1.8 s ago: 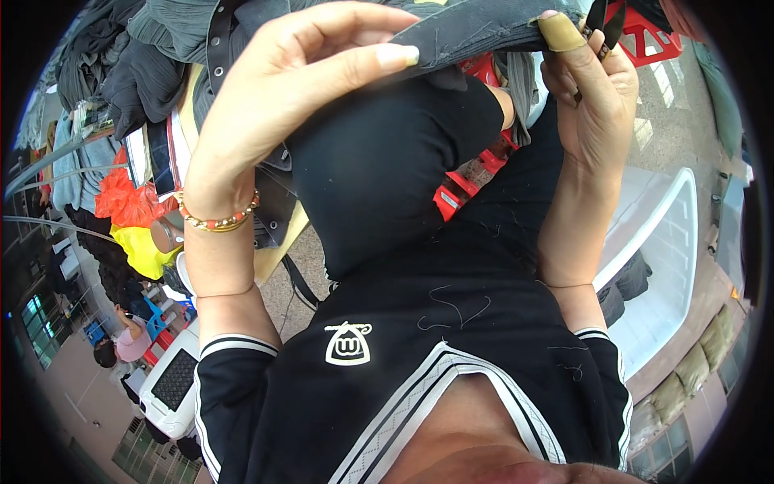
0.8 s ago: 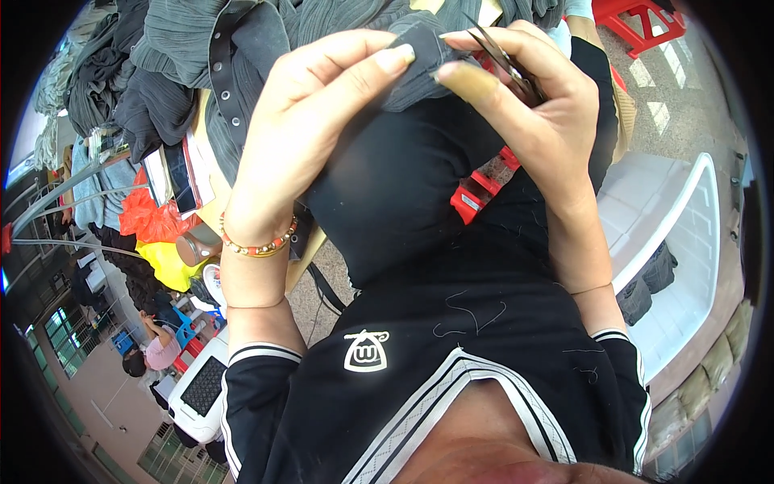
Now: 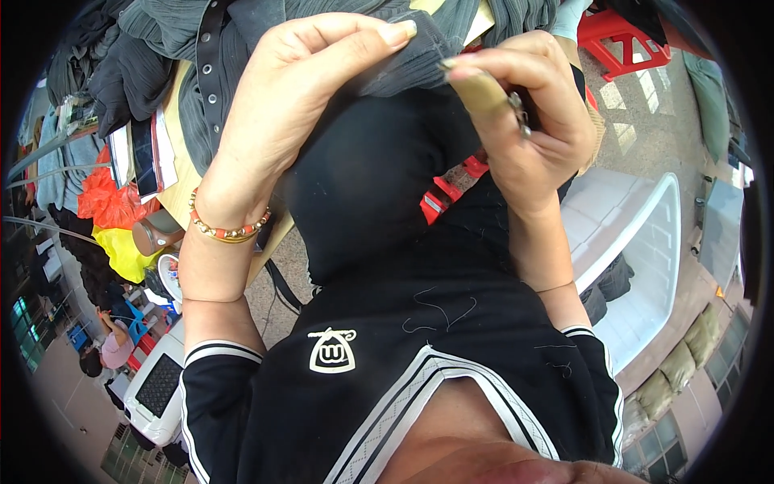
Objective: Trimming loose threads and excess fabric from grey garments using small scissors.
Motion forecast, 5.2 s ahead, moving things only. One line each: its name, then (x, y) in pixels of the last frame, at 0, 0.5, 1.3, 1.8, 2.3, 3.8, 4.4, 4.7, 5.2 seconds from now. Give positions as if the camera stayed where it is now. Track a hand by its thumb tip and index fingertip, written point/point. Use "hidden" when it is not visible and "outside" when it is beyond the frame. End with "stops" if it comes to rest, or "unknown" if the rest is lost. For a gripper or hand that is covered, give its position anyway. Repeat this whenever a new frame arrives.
grey ribbed garment with snap buttons: (409, 63) (412, 56) (414, 72) (415, 72) (419, 57) (434, 71) (424, 71) (419, 75) (424, 91)
small black thread snips: (518, 111) (512, 114) (492, 77) (493, 75) (518, 64) (575, 83) (503, 86) (499, 89) (501, 68)
left hand: (392, 32)/(415, 36) (351, 28)/(376, 22) (366, 39)/(389, 35) (366, 38)/(386, 34) (365, 72)/(407, 59) (390, 91)/(465, 73) (382, 44)/(405, 34) (386, 45)/(408, 35) (396, 79)/(461, 67)
right hand: (449, 80)/(460, 64) (454, 112)/(474, 81) (471, 99)/(468, 44) (473, 90)/(470, 48) (483, 70)/(481, 58) (520, 76)/(522, 56) (476, 106)/(480, 50) (474, 109)/(472, 58) (498, 79)/(496, 40)

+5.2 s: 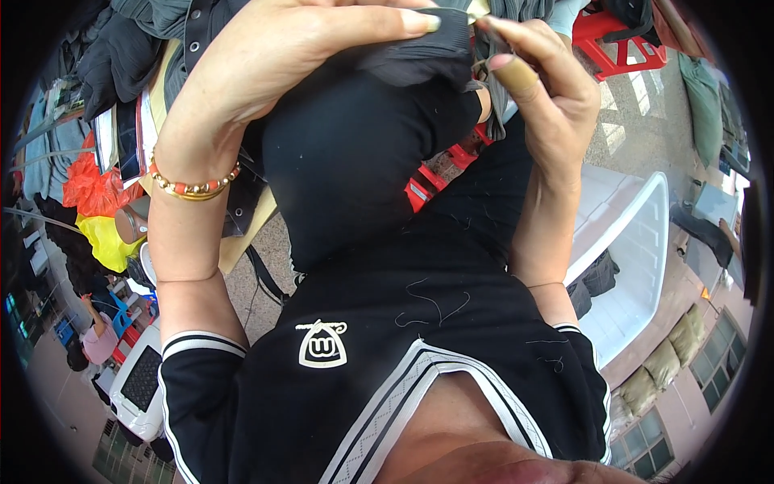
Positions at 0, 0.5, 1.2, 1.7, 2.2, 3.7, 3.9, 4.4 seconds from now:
grey ribbed garment with snap buttons: (414, 54) (445, 41) (418, 49) (407, 38) (367, 110) (362, 100) stops
small black thread snips: (493, 51) (617, 79) (634, 92) (645, 108) (533, 77) (432, 130) stops
left hand: (384, 42)/(454, 33) (381, 22)/(397, 23) (337, 36)/(356, 33) (289, 39)/(304, 28) (242, 128)/(242, 114) (338, 147)/(336, 127) (338, 146)/(339, 130) (349, 148)/(357, 137)
right hand: (490, 62)/(490, 23) (585, 76)/(577, 50) (609, 86)/(592, 57) (630, 102)/(618, 77) (513, 80)/(504, 66) (402, 144)/(410, 96) (402, 143)/(414, 94) (404, 144)/(417, 95)

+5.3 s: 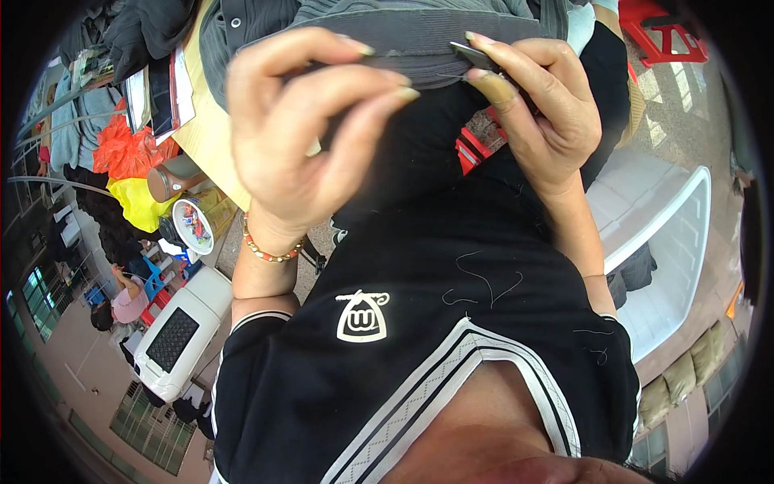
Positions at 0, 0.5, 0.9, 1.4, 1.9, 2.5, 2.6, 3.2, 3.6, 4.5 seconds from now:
grey ribbed garment with snap buttons: (411, 42) (371, 42) (440, 68) (434, 55) (422, 62) (408, 65) (407, 65) (382, 74) stops
small black thread snips: (493, 68) (568, 53) (689, 113) (567, 45) (492, 105) (463, 109) (462, 110) (479, 97) (486, 98) (484, 91)
left hand: (382, 95)/(386, 77) (239, 61)/(254, 50) (298, 54)/(324, 40) (337, 71)/(332, 50) (371, 112)/(381, 79) (376, 113)/(374, 103) (385, 119)/(380, 106) (297, 97)/(290, 73) (272, 104)/(286, 87) (290, 111)/(300, 96)
right hand: (467, 83)/(476, 39) (517, 76)/(534, 67) (669, 113)/(661, 96) (569, 60)/(566, 17) (472, 120)/(480, 68) (445, 118)/(447, 77) (443, 118)/(444, 77) (462, 117)/(460, 61) (468, 115)/(462, 69) (468, 112)/(459, 59)

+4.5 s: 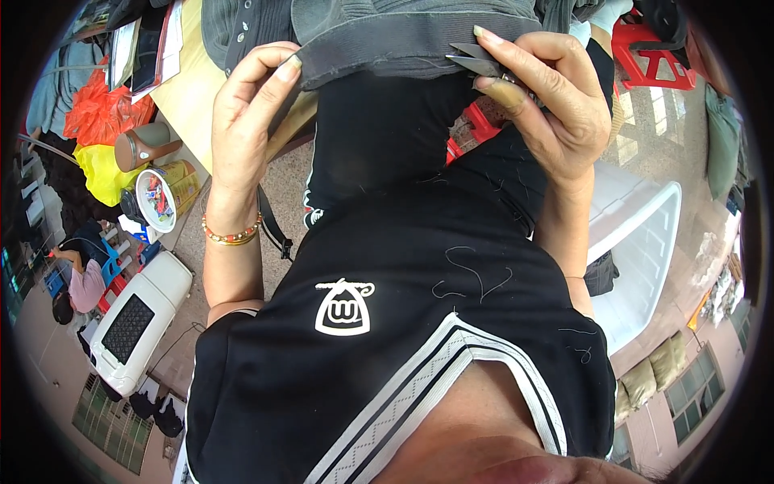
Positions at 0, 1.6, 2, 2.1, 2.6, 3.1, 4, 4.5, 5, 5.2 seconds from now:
grey ribbed garment with snap buttons: (393, 42) (448, 28) (446, 25) (442, 22) (419, 22) (416, 19) (416, 8) (410, 9) (394, 20) (391, 24)
small black thread snips: (498, 70) (565, 38) (529, 70) (509, 73) (482, 66) (472, 66) (472, 58) (477, 60) (487, 67) (498, 58)
left hand: (290, 67)/(301, 55) (373, 36)/(398, 6) (378, 38)/(390, 20) (372, 29)/(382, 17) (365, 34)/(379, 6) (370, 39)/(380, 7) (391, 37)/(403, 13) (400, 65)/(412, 43) (375, 101)/(371, 82) (296, 85)/(293, 70)
right hand: (477, 90)/(483, 36) (560, 54)/(576, 11) (509, 84)/(525, 35) (487, 88)/(504, 36) (456, 83)/(476, 29) (453, 79)/(469, 29) (452, 73)/(476, 26) (453, 75)/(477, 27) (463, 81)/(481, 37) (468, 73)/(493, 26)

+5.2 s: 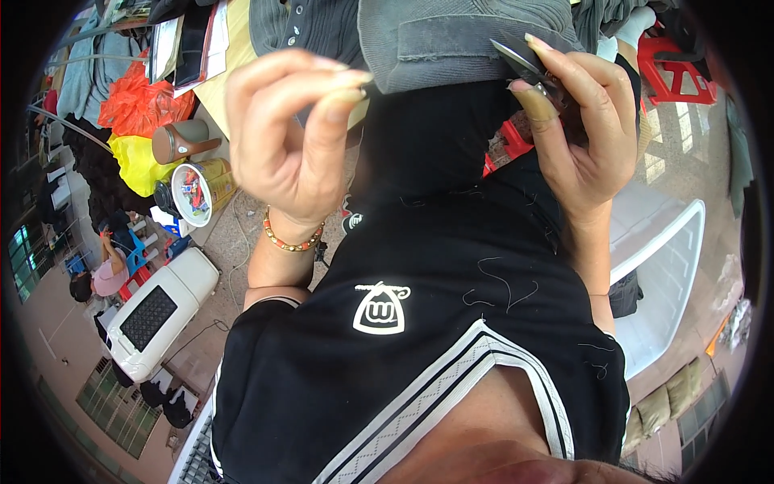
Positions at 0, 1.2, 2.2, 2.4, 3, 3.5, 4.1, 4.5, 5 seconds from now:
grey ribbed garment with snap buttons: (441, 39) (461, 42) (461, 43) (461, 43) (452, 53) (447, 54) (458, 48) (463, 46) outside
small black thread snips: (537, 75) (502, 91) (494, 103) (488, 110) (514, 86) (507, 84) (501, 85) (499, 84) (641, 134)
left hand: (357, 89)/(355, 74) (410, 43)/(408, 17) unknown
right hand: (509, 88)/(533, 46) (481, 103)/(491, 56) (476, 117)/(483, 67) (474, 121)/(480, 74) (499, 100)/(506, 60) (502, 109)/(496, 59) (500, 106)/(486, 58) (505, 99)/(489, 59) (580, 128)/(599, 101)

